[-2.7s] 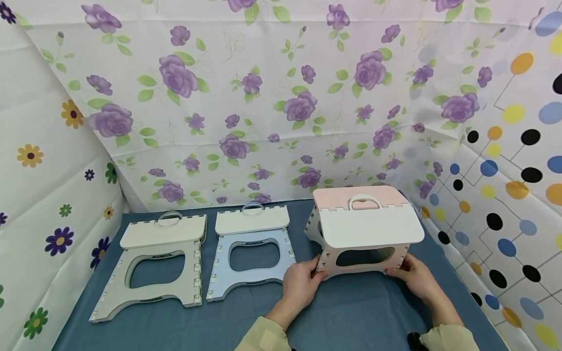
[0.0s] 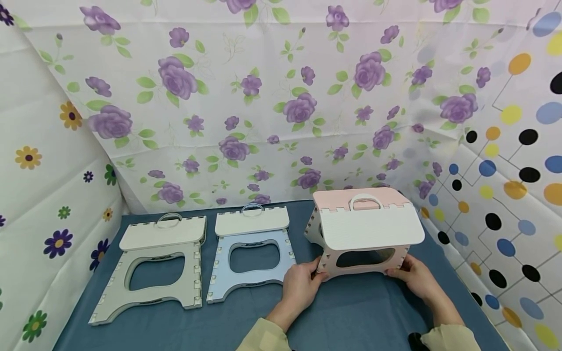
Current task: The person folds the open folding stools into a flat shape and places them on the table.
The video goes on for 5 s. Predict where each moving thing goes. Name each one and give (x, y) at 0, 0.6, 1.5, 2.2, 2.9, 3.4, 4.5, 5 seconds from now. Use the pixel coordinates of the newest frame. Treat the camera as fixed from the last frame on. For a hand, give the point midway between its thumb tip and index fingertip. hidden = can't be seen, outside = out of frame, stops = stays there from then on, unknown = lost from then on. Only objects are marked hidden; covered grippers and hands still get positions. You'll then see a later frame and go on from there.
left hand: (322, 262) (322, 263) (323, 263) (323, 264) (324, 264) (324, 265) (324, 270) (322, 275)

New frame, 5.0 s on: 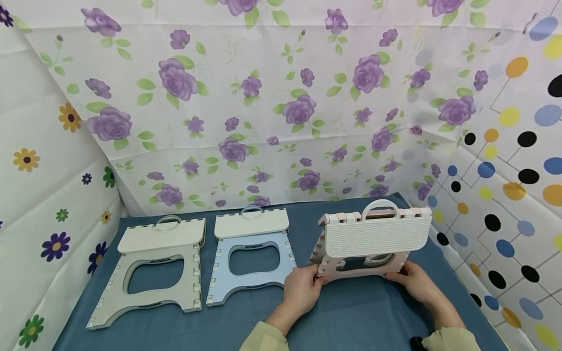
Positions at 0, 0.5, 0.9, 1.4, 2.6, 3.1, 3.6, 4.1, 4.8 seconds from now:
pink and white folding stool: (371, 242) (371, 242) (372, 243) (372, 243) (376, 249) (359, 241) (349, 244) (346, 244) hidden
left hand: (323, 277) (322, 276) (323, 271) (318, 262) (323, 272) (323, 270) (319, 266) (319, 262) unknown

